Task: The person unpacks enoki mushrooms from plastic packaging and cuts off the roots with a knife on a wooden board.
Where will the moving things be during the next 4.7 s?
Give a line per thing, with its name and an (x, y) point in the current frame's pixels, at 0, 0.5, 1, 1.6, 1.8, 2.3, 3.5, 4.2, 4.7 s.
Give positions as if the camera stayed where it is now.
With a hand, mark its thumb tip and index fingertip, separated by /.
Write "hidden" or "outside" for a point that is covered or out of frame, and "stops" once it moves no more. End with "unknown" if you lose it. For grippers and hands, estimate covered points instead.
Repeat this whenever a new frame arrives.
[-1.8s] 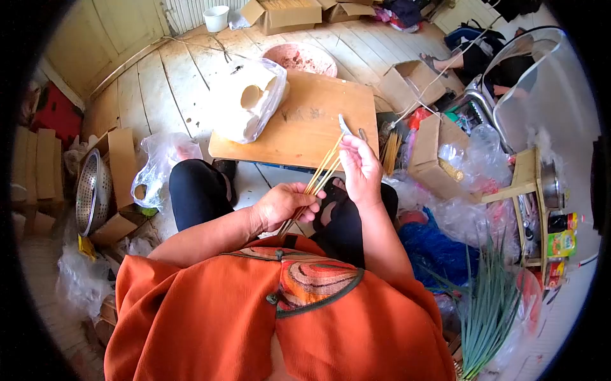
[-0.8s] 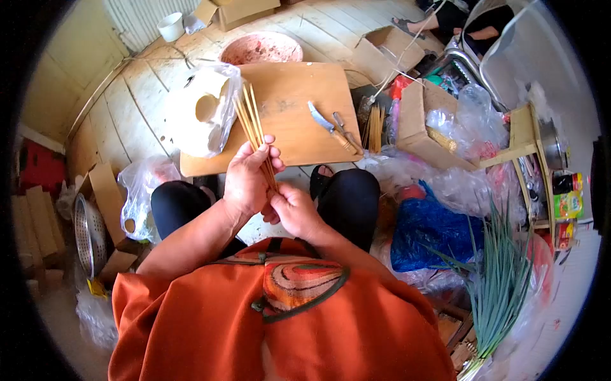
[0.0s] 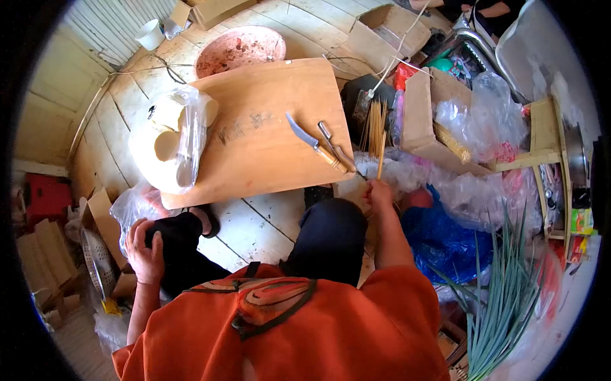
small bunch of bamboo skewers: (381, 160) (379, 124) hidden hidden hidden hidden hidden hidden hidden
small curved knife with wooden handle: (316, 146) (316, 146) (315, 145) (329, 124) (332, 120) (326, 123) stops
straw hand brush: (452, 142) (452, 142) (452, 142) (452, 142) (452, 142) (452, 142) (286, 141) (340, 104) (265, 54)
left hand: (155, 235)/(149, 224) (153, 225)/(151, 218) (155, 227)/(152, 220) (155, 234)/(153, 228) (156, 232)/(154, 226) (156, 229)/(154, 222) (152, 238)/(149, 232) (143, 247)/(139, 240) (140, 246)/(137, 241)
right hand: (370, 180)/(367, 183) (379, 137)/(379, 142) (329, 158)/(338, 149) (336, 142)/(344, 138) (343, 139)/(351, 132) (425, 129)/(436, 119) (336, 168)/(336, 150) (377, 127)/(384, 112) (302, 71)/(311, 59)

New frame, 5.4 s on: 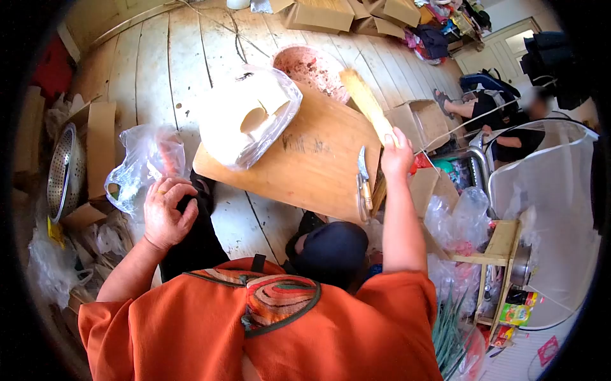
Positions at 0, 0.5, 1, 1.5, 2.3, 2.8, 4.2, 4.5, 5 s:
straw hand brush: (368, 107) (347, 95) (367, 126) (353, 169) (372, 147) stops
cleaver with wooden handle: hidden hidden hidden hidden hidden hidden hidden (438, 208) (410, 151)
left hand: (190, 203)/(190, 195) (195, 201)/(195, 193) (195, 200)/(194, 194) (188, 201)/(188, 193) (191, 205)/(191, 198) (195, 200)/(196, 194) (221, 180)/(221, 175) (236, 184)/(236, 179) (242, 187)/(242, 181)
right hand: (388, 136)/(395, 129) (367, 125)/(374, 115) (386, 158)/(392, 150) (382, 205)/(386, 193) (382, 185)/(387, 178) (401, 198)/(407, 196) (417, 213)/(413, 216) (431, 225)/(431, 229) (391, 181)/(399, 178)

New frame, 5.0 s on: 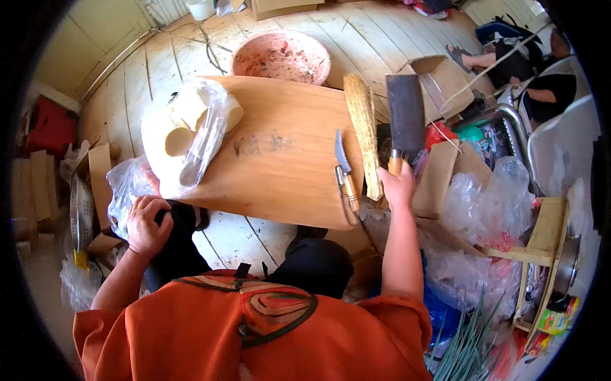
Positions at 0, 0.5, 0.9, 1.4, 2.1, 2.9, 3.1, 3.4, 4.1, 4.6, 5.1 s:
cleaver with wooden handle: (404, 124) (357, 101) (395, 102) (334, 163) (338, 171) (322, 180) (323, 176) (317, 176) (319, 174) (284, 173) (265, 175)
enoki mushroom bunch: hidden hidden hidden (155, 145) (130, 142) (253, 169) (245, 173) (245, 173) (245, 173) (247, 163) (252, 154)
left hand: (165, 215)/(164, 210) (158, 218)/(156, 211) (145, 202)/(141, 177) (162, 150)/(178, 120) (143, 153)/(126, 107) (263, 179)/(260, 139) (255, 199)/(271, 186) (237, 243)/(239, 235) (246, 273)/(246, 268) (252, 172)/(247, 124) (261, 176)/(253, 131)
right hand: (381, 169)/(395, 162) (351, 150)/(361, 142) (367, 161)/(378, 149) (302, 209)/(312, 192) (306, 209)/(314, 194) (299, 228)/(304, 212) (300, 224)/(304, 209) (295, 227)/(299, 209) (294, 225)/(300, 209) (276, 231)/(281, 222) (267, 230)/(275, 220)

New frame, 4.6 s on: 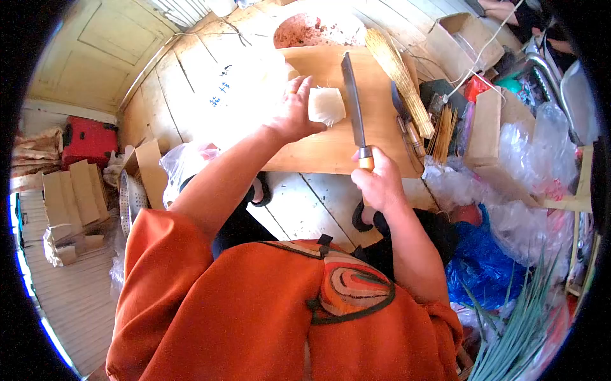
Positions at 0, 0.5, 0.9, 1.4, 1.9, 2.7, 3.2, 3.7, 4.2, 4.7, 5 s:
cleaver with wooden handle: (356, 112) (337, 119) (343, 123) (337, 108) (332, 97) (340, 101) (371, 115) (337, 62) (346, 41) (421, 73) (445, 67)
enoki mushroom bunch: (320, 106) (319, 105) (317, 107) (313, 105) (314, 104) (311, 105) (309, 105) (311, 104) (310, 104) (314, 106) (344, 97)
round enoki root end: hidden hidden hidden hidden (321, 74) (321, 74) (348, 87) (344, 57) (317, 38) stops
left hand: (321, 122)/(310, 77) (328, 129)/(313, 89) (325, 128)/(313, 93) (326, 129)/(313, 94) (325, 125)/(313, 92) (325, 127)/(311, 92) (325, 125)/(311, 91) (327, 125)/(313, 92) (327, 124)/(311, 92) (326, 128)/(312, 91) (348, 118)/(346, 80)
right hand: (356, 170)/(358, 162) (345, 172)/(351, 164) (348, 174)/(354, 170) (343, 151)/(349, 154) (334, 133)/(340, 135) (362, 135)/(367, 127) (396, 152)/(400, 138) (361, 87)/(365, 81) (358, 75)/(364, 70) (396, 116)/(402, 110) (412, 113)/(420, 106)

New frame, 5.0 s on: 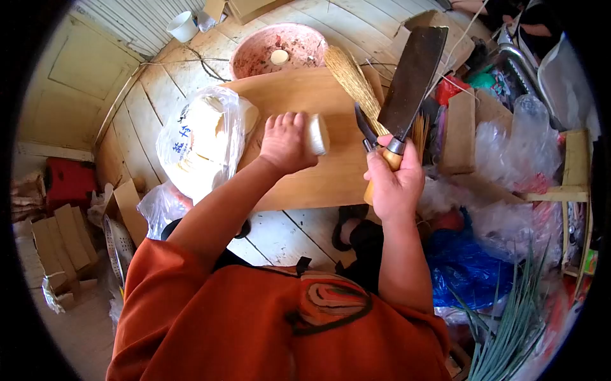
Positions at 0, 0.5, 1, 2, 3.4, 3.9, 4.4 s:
cleaver with wooden handle: (409, 95) (390, 100) (337, 104) (321, 115) (298, 157) (294, 167) (293, 175)
enoki mushroom bunch: (302, 136) (344, 116) stops
enoki mushroom bunch: hidden hidden (208, 123) (160, 153) (280, 170) (274, 165) (275, 165)
left hand: (310, 155)/(304, 114) (350, 140)/(349, 87) (196, 133)/(211, 105) (156, 168)/(147, 123) (296, 192)/(275, 149) (286, 180)/(268, 145) (285, 179)/(266, 152)
right hand: (372, 154)/(381, 144) (359, 167)/(368, 154) (320, 174)/(327, 163) (310, 180)/(317, 169) (310, 215)/(321, 205) (312, 222)/(321, 211) (314, 229)/(320, 218)

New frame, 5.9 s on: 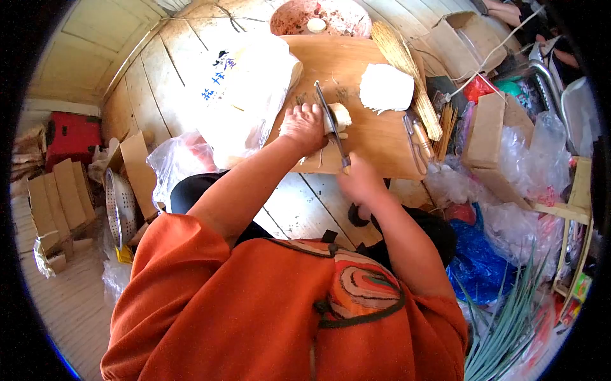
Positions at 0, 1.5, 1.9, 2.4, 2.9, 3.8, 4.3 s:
cleaver with wooden handle: (331, 124) (369, 90) (305, 119) (314, 112) (323, 113) (329, 99) (317, 100)
enoki mushroom bunch: (316, 124) (390, 126) stops
round enoki root end: (341, 116) (341, 116) (341, 116) (348, 99) (326, 53) (301, 24) (301, 24)
left hand: (325, 138)/(311, 111) (390, 143)/(402, 110) (346, 154)/(347, 138) (352, 128)/(359, 117) (325, 71)/(327, 62) (253, 85)/(263, 68) (246, 110)/(263, 80)
right hand: (343, 176)/(348, 169) (375, 177)/(384, 156) (335, 200)/(340, 177) (335, 188)/(340, 169) (337, 181)/(342, 166) (322, 176)/(328, 161) (318, 173)/(324, 158)

